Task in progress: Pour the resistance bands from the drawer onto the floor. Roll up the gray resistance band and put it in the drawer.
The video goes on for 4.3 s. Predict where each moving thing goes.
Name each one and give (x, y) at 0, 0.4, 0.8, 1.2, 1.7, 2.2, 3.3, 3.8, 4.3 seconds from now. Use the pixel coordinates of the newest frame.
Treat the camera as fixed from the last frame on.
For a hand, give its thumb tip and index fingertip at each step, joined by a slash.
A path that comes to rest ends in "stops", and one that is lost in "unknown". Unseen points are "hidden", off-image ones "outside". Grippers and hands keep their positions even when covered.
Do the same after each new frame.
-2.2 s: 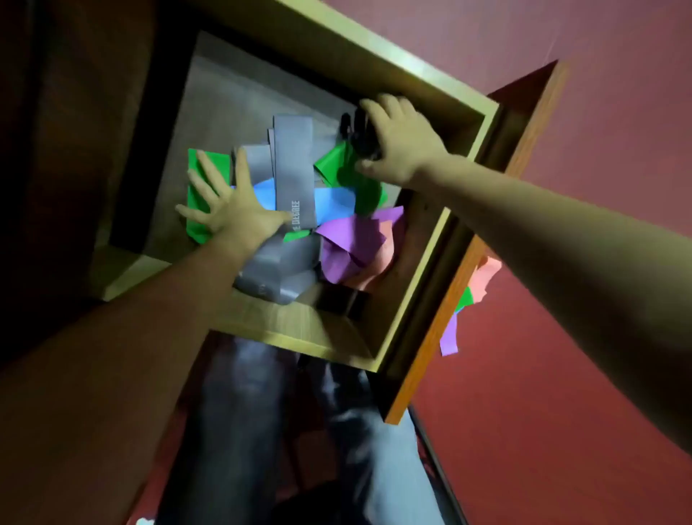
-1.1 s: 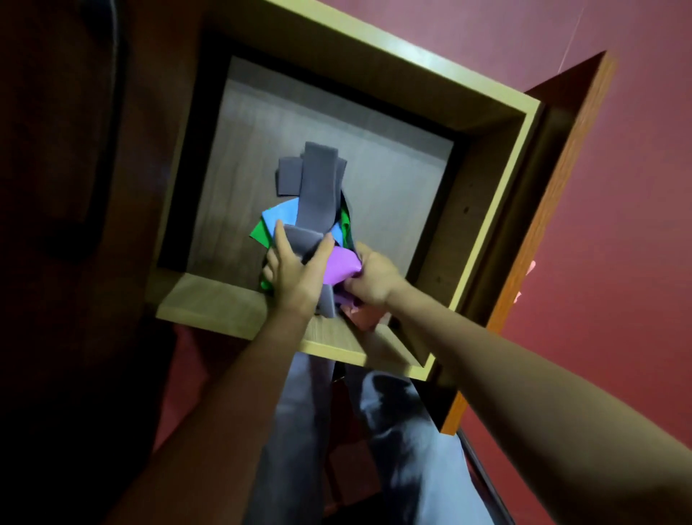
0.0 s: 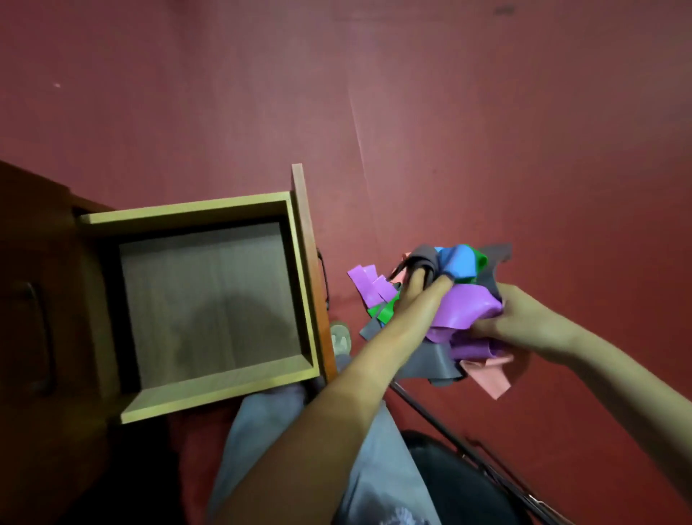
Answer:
bunch of colorful resistance bands: (460, 308) (397, 293) stops
gray resistance band: hidden (458, 288) (458, 288) (458, 288) (458, 288) (433, 288) (396, 307) (375, 314) (389, 302)
gray resistance band: hidden hidden (345, 295) (345, 295) (345, 295) (345, 295) (345, 295) (339, 292) (394, 284)
left hand: (468, 268)/(445, 255) (411, 300)/(411, 300) (422, 322)/(425, 313) (427, 295)/(437, 290) (419, 295)/(428, 293) (402, 298)/(405, 294) (385, 293)/(391, 293) (358, 298)/(363, 302) (382, 285)/(385, 283)
right hand: (465, 333)/(457, 314) (510, 315)/(529, 277) (502, 327)/(503, 317) (503, 301)/(497, 299) (467, 314)/(467, 310) (428, 305)/(427, 294) (390, 280)/(385, 280) (355, 290)/(350, 287) (398, 277)/(401, 278)

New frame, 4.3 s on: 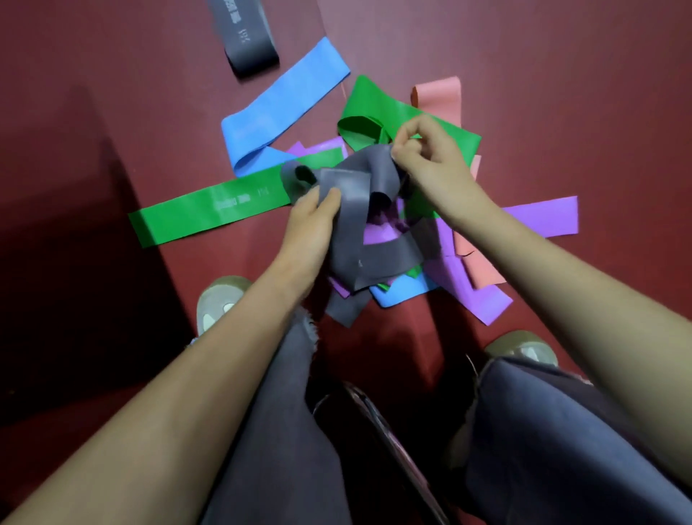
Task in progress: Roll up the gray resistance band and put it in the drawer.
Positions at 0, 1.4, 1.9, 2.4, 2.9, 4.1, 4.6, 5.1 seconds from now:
gray resistance band: (351, 233) (441, 161) (440, 167) (438, 139) (420, 127) (333, 136) (305, 138) (324, 143)
gray resistance band: (376, 173) (501, 122) (535, 199) (421, 128) hidden hidden hidden hidden
gray resistance band: (244, 35) (244, 35) (244, 35) (244, 35) (244, 35) (244, 35) (244, 35) (260, 17)
left hand: (343, 185)/(354, 178) (425, 101)/(438, 110) (394, 97)/(401, 122) (395, 91)/(430, 98) (378, 92)/(400, 81) (288, 93)/(303, 95) (281, 120)/(296, 109) (291, 122)/(310, 115)
right hand: (392, 154)/(397, 149) (509, 105)/(510, 110) (509, 165)/(537, 165) (421, 113)/(431, 90) (416, 118)/(451, 64) (352, 64)/(315, 66) (281, 81)/(255, 65) (314, 68)/(300, 47)

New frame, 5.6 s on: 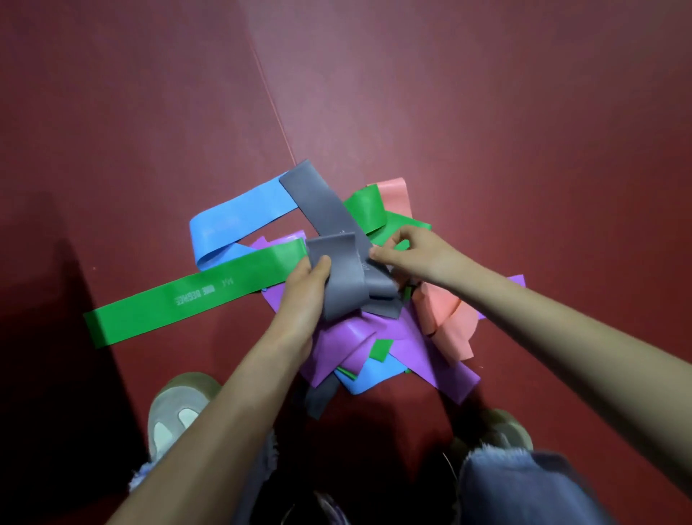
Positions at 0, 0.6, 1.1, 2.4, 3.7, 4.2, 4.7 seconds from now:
gray resistance band: (341, 281) (355, 297) (331, 276) (364, 279) (333, 240) (313, 275) (307, 294)
gray resistance band: (330, 211) (351, 231) (364, 252) (360, 267) hidden hidden hidden
left hand: (330, 255)/(347, 248) (350, 270)/(366, 271) (325, 245)/(342, 236) (351, 241)/(362, 226) (313, 183)/(336, 177) (311, 198)/(329, 199) (300, 231)/(315, 227)
right hand: (368, 252)/(387, 257) (376, 308)/(363, 303) (360, 248)/(349, 231) (352, 233)/(364, 220) (332, 319)/(341, 325) (317, 353)/(303, 311) (354, 265)/(376, 261)

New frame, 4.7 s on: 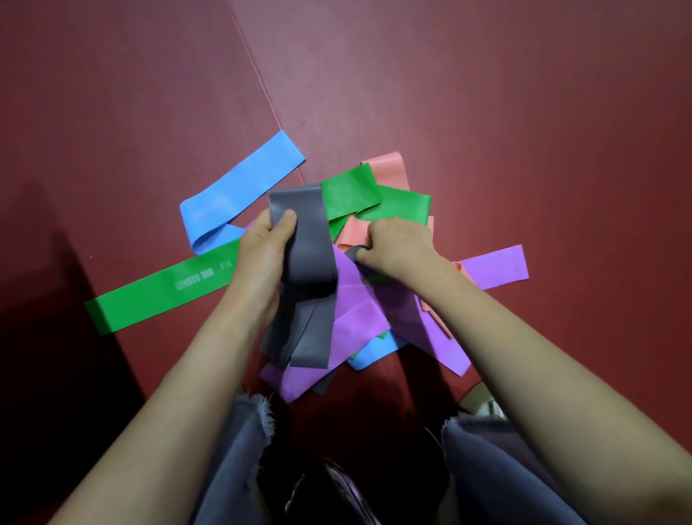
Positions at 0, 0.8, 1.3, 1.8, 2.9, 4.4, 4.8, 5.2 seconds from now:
gray resistance band: (306, 271) (311, 261) (322, 261) (304, 235) (286, 200) hidden hidden hidden
left hand: (295, 209)/(310, 203) (296, 201)/(309, 191) (304, 198)/(321, 189) (275, 178)/(290, 176) (223, 112)/(245, 97) unknown
right hand: (351, 242)/(374, 237) (361, 214)/(371, 217) (318, 210)/(339, 196) (305, 222)/(325, 203) (352, 296)/(363, 267) unknown

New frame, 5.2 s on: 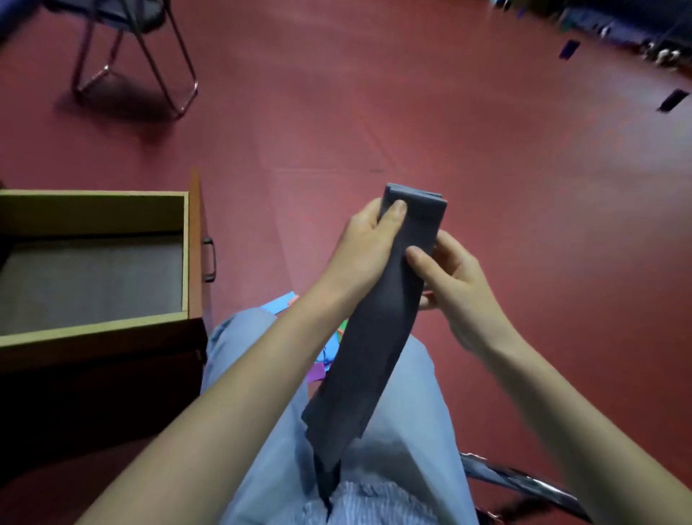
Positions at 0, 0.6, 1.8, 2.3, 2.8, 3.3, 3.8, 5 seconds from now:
gray resistance band: (381, 314) (367, 303) (356, 297) (343, 308) (344, 318) (339, 324) (339, 334) (321, 332)
left hand: (402, 199)/(422, 207) (361, 260)/(378, 267) (364, 272)/(356, 255) (352, 283)/(343, 260) (325, 278)/(359, 288) (356, 317)/(361, 312) (350, 330)/(360, 325) (330, 300)/(344, 301)
right hand: (403, 248)/(396, 231) (379, 253)/(375, 230) (374, 276)/(345, 273) (342, 306)/(342, 277) (350, 298)/(358, 279) (366, 297)/(356, 279) (344, 318)/(337, 311) (352, 353)/(323, 311)

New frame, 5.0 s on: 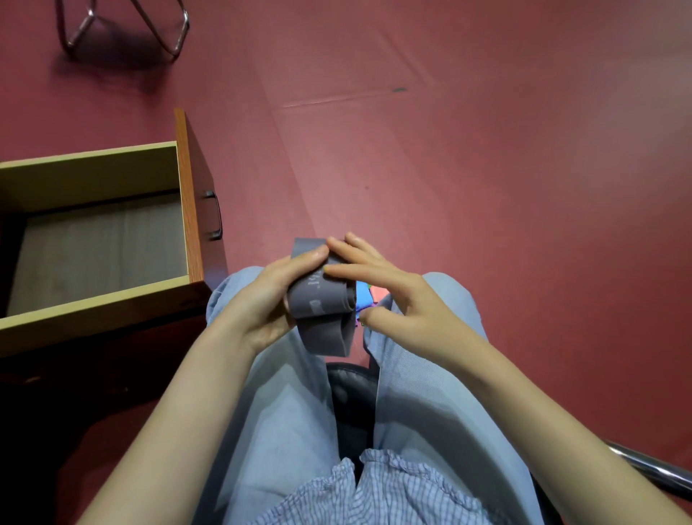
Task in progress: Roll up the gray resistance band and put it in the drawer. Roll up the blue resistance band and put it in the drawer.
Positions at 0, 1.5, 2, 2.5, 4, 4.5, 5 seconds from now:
gray resistance band: (322, 292) (25, 283) (1, 312) outside hidden hidden hidden
blue resistance band: hidden hidden hidden hidden (346, 298) (324, 263) (313, 267)
left hand: (330, 251)/(353, 250) (5, 272)/(1, 286) outside (24, 281)/(31, 283) (333, 288)/(320, 290) (311, 249)/(308, 249) (303, 259)/(308, 256)
right hand: (364, 314)/(319, 268) (29, 281)/(25, 286) outside/(7, 324) (61, 266)/(57, 265) (372, 286)/(363, 282) (325, 251)/(320, 251) (311, 254)/(305, 243)

